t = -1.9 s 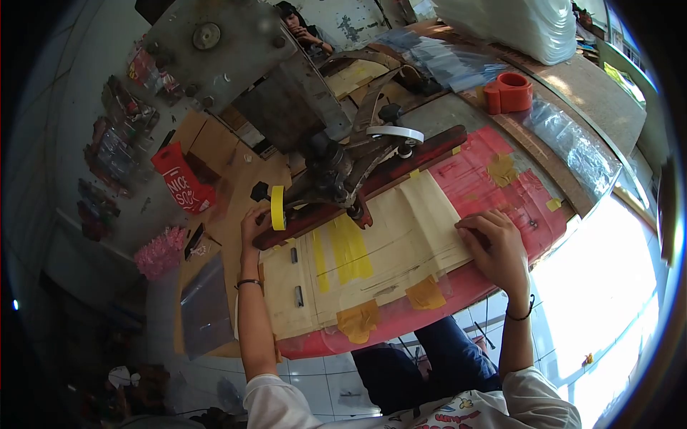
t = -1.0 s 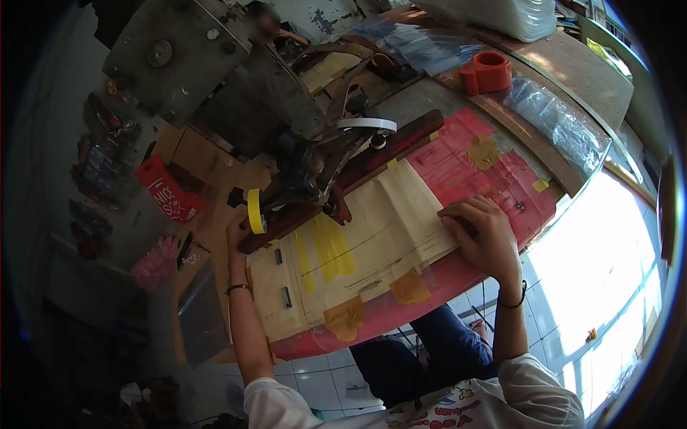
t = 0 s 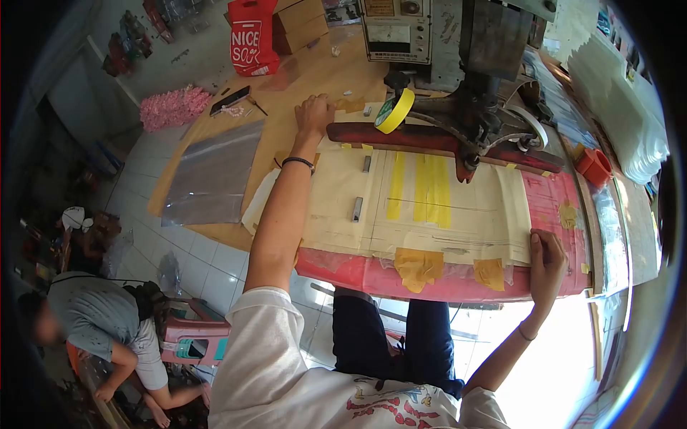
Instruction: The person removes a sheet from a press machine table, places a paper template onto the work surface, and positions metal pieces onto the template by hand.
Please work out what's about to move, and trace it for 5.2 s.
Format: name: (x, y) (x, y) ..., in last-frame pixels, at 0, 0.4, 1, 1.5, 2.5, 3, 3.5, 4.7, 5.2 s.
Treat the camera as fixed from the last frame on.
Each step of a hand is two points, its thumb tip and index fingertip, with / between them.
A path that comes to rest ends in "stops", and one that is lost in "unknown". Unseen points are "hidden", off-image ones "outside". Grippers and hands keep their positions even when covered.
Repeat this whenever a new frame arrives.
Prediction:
left hand: (332, 102)/(325, 99) (341, 109)/(338, 102) (353, 114)/(349, 105) (349, 112)/(347, 104) (350, 112)/(348, 109) (345, 110)/(344, 106) (346, 109)/(346, 106) (345, 115)/(352, 111) (346, 112)/(346, 107)
right hand: (539, 236)/(537, 234) (534, 239)/(533, 233) (495, 221)/(503, 187) (493, 209)/(508, 178) (499, 259)/(525, 223) (508, 195)/(524, 178) (522, 240)/(533, 220) (451, 255)/(463, 220) (372, 249)/(388, 217)

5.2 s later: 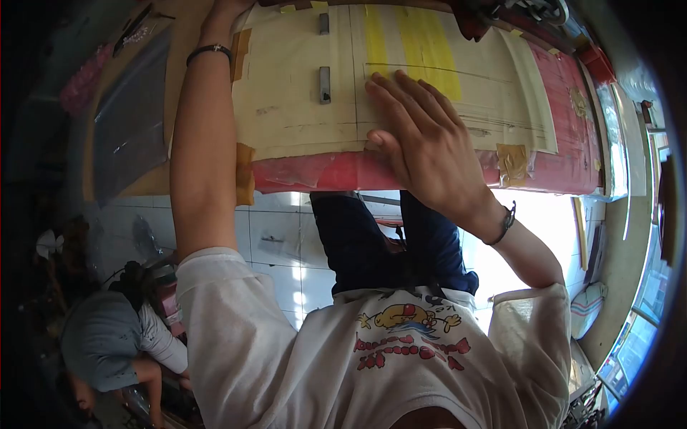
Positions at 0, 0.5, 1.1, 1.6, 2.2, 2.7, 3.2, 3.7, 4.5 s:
cream paper template with yellow tape strips: (397, 77) (411, 73) (401, 73) (425, 72) (422, 72) (414, 66) (414, 71) (412, 69) (402, 74)
red tape dispenser: (597, 64) (597, 64) (597, 64) (597, 64) (597, 64) (597, 64) (597, 64) (597, 64) (589, 53)

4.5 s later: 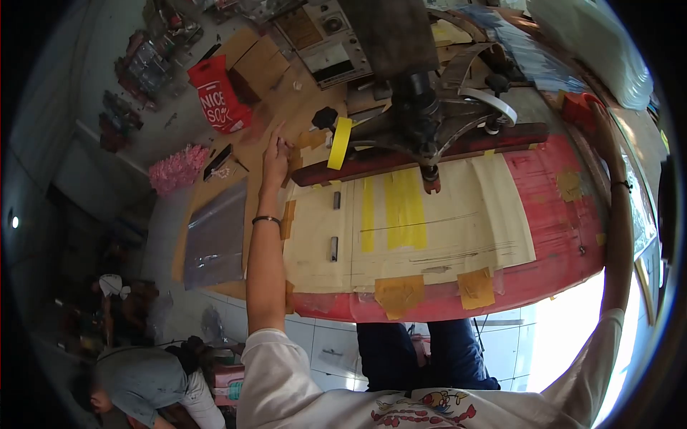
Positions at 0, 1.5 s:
left hand: (282, 139)/(284, 125) (309, 147)/(315, 133)

